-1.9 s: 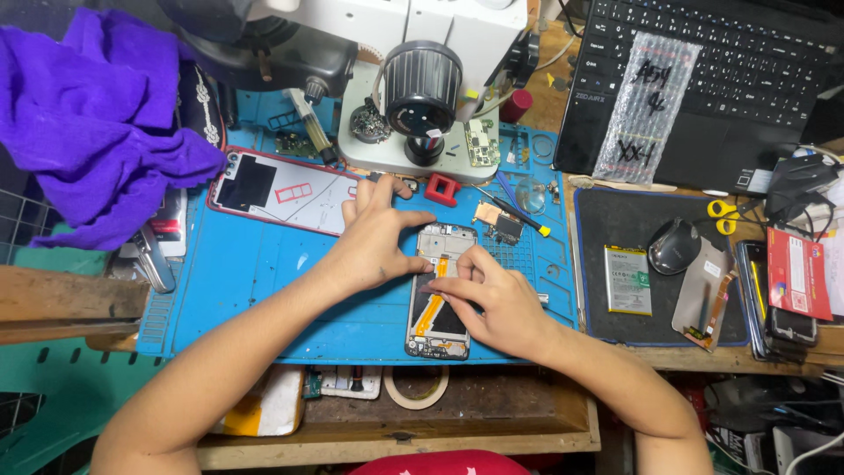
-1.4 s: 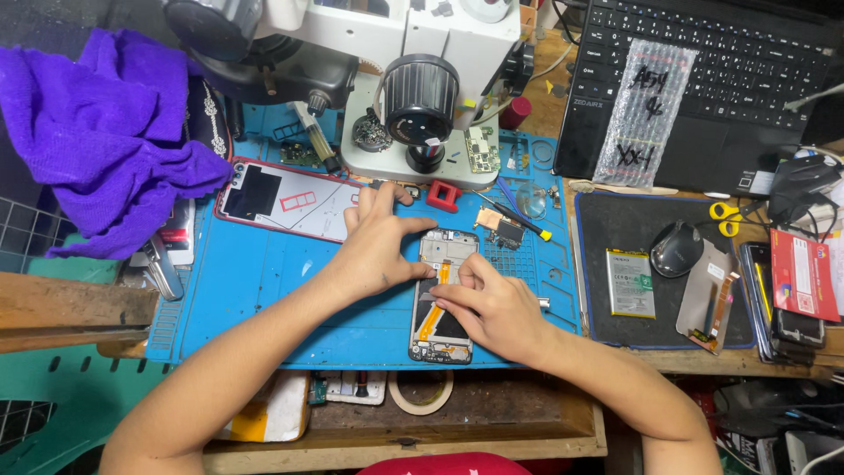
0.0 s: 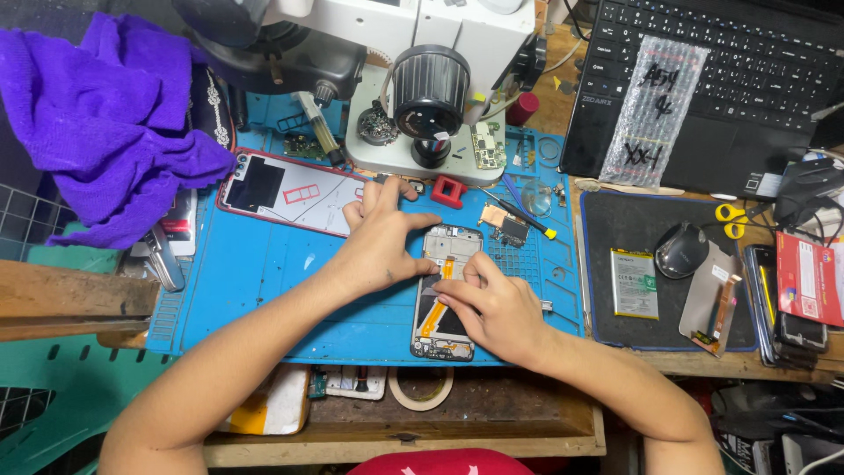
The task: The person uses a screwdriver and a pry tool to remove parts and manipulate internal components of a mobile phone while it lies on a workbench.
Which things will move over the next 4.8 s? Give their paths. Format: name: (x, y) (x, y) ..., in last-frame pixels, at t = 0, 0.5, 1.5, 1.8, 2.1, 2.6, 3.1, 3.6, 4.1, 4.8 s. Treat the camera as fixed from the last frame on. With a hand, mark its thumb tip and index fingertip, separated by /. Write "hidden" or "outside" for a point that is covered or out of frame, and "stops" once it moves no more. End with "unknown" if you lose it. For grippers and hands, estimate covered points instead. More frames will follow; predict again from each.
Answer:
phone chassis with orange flex cable: (446, 293) (447, 292) (446, 291) (445, 290) (445, 290) (446, 292) (444, 293) (446, 293) (446, 295) (465, 265)
dark pen-shaped pry tool: hidden hidden hidden hidden hidden hidden hidden (454, 273) (534, 256) (522, 254)
left hand: (430, 278)/(435, 226) (430, 277)/(435, 223) (430, 277)/(433, 223) (429, 277)/(433, 223) (430, 276)/(433, 223) (430, 276)/(433, 224) (430, 278)/(435, 225) (430, 279)/(435, 225) (427, 279)/(426, 220) (443, 252)/(447, 212)
right hand: (444, 301)/(437, 290) (445, 306)/(439, 293) (441, 310)/(435, 299) (440, 315)/(432, 302) (438, 315)/(432, 304) (441, 310)/(435, 297) (445, 304)/(438, 291) (456, 278)/(456, 265) (515, 252)/(515, 222) (498, 265)/(496, 249)

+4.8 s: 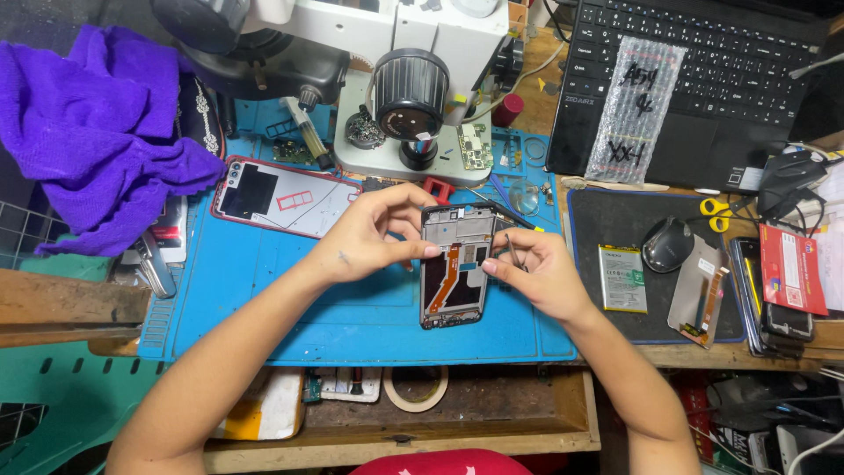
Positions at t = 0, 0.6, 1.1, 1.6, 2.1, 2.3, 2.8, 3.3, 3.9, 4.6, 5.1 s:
phone chassis with orange flex cable: (456, 265) (454, 250) (431, 222) (450, 221) (444, 282) (439, 263) (436, 304) (446, 317) (447, 288) (427, 256) (430, 269)
dark pen-shaped pry tool: (513, 253) (531, 247) (517, 252) (532, 248) (521, 254) (541, 248) (536, 251) (557, 344) (564, 229) (602, 208) (599, 213)
left hand: (434, 252)/(437, 213) (424, 224)/(432, 198) (397, 191)/(396, 178) (398, 193)/(383, 156) (458, 329)/(479, 243) (458, 304)/(454, 226) (463, 337)/(438, 268) (459, 342)/(459, 269) (464, 304)/(436, 260) (438, 262)/(430, 243) (444, 277)/(439, 256)
right hand: (489, 265)/(487, 249) (521, 245)/(516, 232) (492, 255)/(491, 231) (512, 253)/(506, 257) (498, 259)/(497, 270) (516, 255)/(517, 244) (514, 252)/(505, 235) (551, 364)/(536, 333) (572, 234)/(545, 219) (621, 206)/(620, 197) (575, 272)/(581, 266)

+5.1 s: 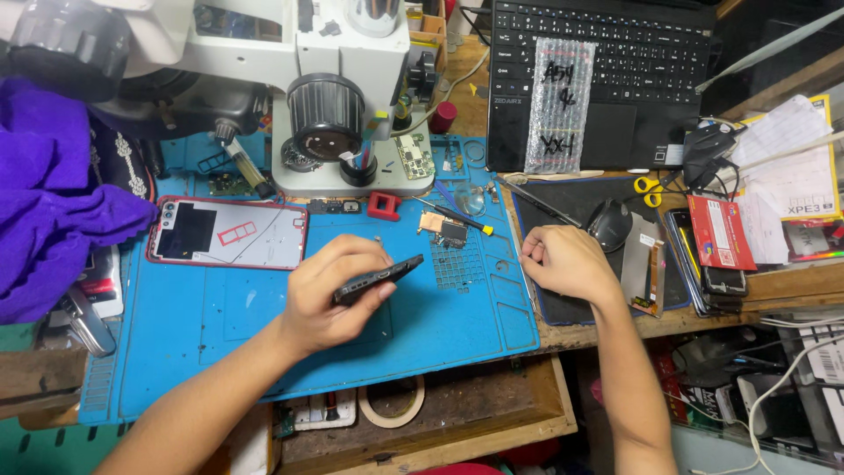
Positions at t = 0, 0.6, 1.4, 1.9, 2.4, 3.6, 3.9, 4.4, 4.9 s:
phone chassis with orange flex cable: (377, 278) (379, 279) (382, 294) (387, 294) (386, 293) (409, 350) (413, 351) stops
silver curved tweezers: (518, 237) (518, 237) (518, 237) (512, 249) (586, 202) (538, 370) (548, 386) (483, 396) (501, 319)
left hand: (393, 284)/(383, 265) (391, 284)/(387, 264) (398, 301)/(395, 278) (399, 301)/(400, 279) (397, 303)/(397, 279) (418, 373)/(414, 346) (417, 375)/(416, 344) (414, 381)/(416, 348) (412, 379)/(410, 351)
right hand: (527, 260)/(532, 254) (514, 262)/(526, 234) (529, 259)/(531, 255) (510, 249)/(525, 239) (577, 216)/(571, 220) (595, 392)/(529, 361) (589, 417)/(528, 378) (561, 444)/(517, 407) (512, 380)/(494, 373)

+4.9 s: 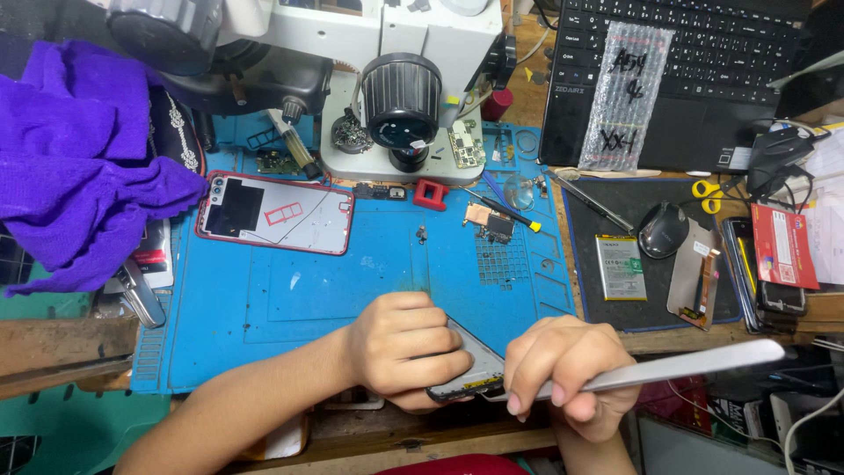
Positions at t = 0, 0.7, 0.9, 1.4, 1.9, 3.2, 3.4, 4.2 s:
phone chassis with orange flex cable: (466, 362) (466, 367) (468, 367) (465, 355) (455, 326) (439, 321) (441, 322) (443, 326)
silver curved tweezers: (640, 373) (615, 407) (585, 467) (678, 367) (651, 436) (667, 416) (668, 423) (660, 333)
left hand: (462, 386)/(463, 357) (457, 387)/(465, 363) (455, 389)/(462, 363) (453, 374)/(457, 349) (460, 362)/(478, 328) (473, 369)/(482, 343) (474, 365)/(483, 339) (481, 366)/(490, 348)
right hand: (587, 408)/(559, 394) (534, 439)/(529, 424) (516, 448)/(518, 450) (615, 374)/(595, 346) (597, 425)/(610, 399) (569, 399)/(597, 384) (564, 402)/(597, 386) (581, 352)/(601, 345)

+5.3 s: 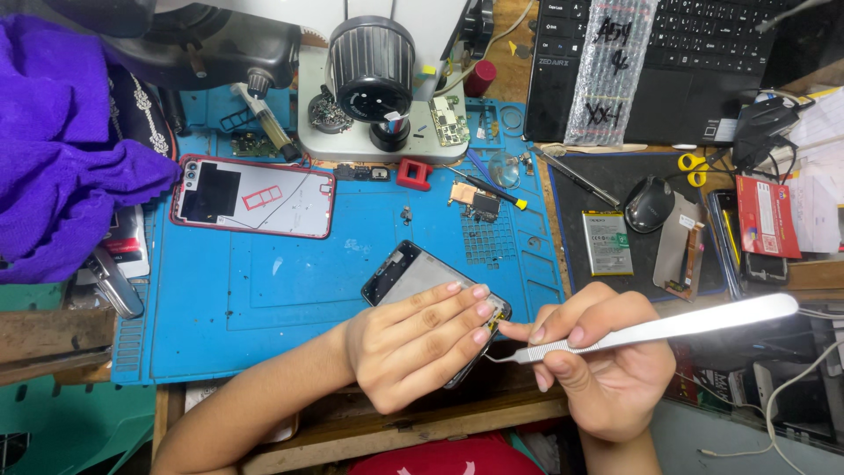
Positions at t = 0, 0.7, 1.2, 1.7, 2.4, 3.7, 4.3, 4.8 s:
phone chassis with orange flex cable: (430, 303) (426, 306) (454, 325) (431, 291) (426, 286) (433, 296) stops
silver curved tweezers: (644, 332) (595, 288) (686, 377) (512, 290) (471, 268) (479, 350) (445, 329) (438, 320)
left hand: (467, 341)/(475, 321) (457, 348)/(478, 323) (447, 327)/(475, 303) (416, 241)/(435, 236) (403, 245)/(438, 232) (411, 271)/(439, 252) (403, 254)/(428, 240) (408, 242)/(431, 236)
right hand: (554, 346)/(581, 334) (521, 343)/(534, 333) (562, 352)/(575, 341) (478, 254)/(490, 247) (469, 247)/(470, 242) (465, 263)/(479, 259) (452, 252)/(457, 240) (451, 248)/(451, 231)

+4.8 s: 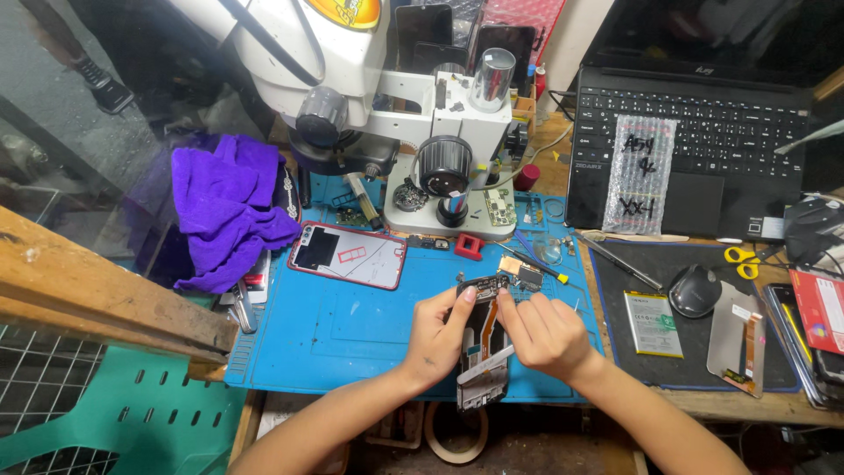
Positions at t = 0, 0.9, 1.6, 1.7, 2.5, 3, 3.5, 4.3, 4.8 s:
phone chassis with orange flex cable: (483, 340) (485, 345) (492, 346) (494, 347) (506, 351) (498, 343) (492, 330) (494, 345) (495, 343)
silver curved tweezers: (491, 362) (531, 370) (539, 389) (541, 395) (543, 421) (529, 398) (509, 360) (501, 342) (503, 338)
left hand: (471, 292)/(489, 294) (468, 302)/(496, 296) (471, 326)/(503, 320) (474, 335)/(507, 321) (490, 366)/(520, 341) (486, 350)/(516, 329) (482, 313)/(503, 298) (487, 294)/(481, 311) (482, 285)/(475, 312)
right hand: (505, 303)/(506, 286) (516, 311)/(529, 297) (525, 327)/(544, 317) (528, 332)/(545, 322) (538, 347)/(549, 340) (531, 338)/(545, 326) (518, 308)/(524, 290) (517, 298)/(520, 280) (514, 294)/(516, 281)

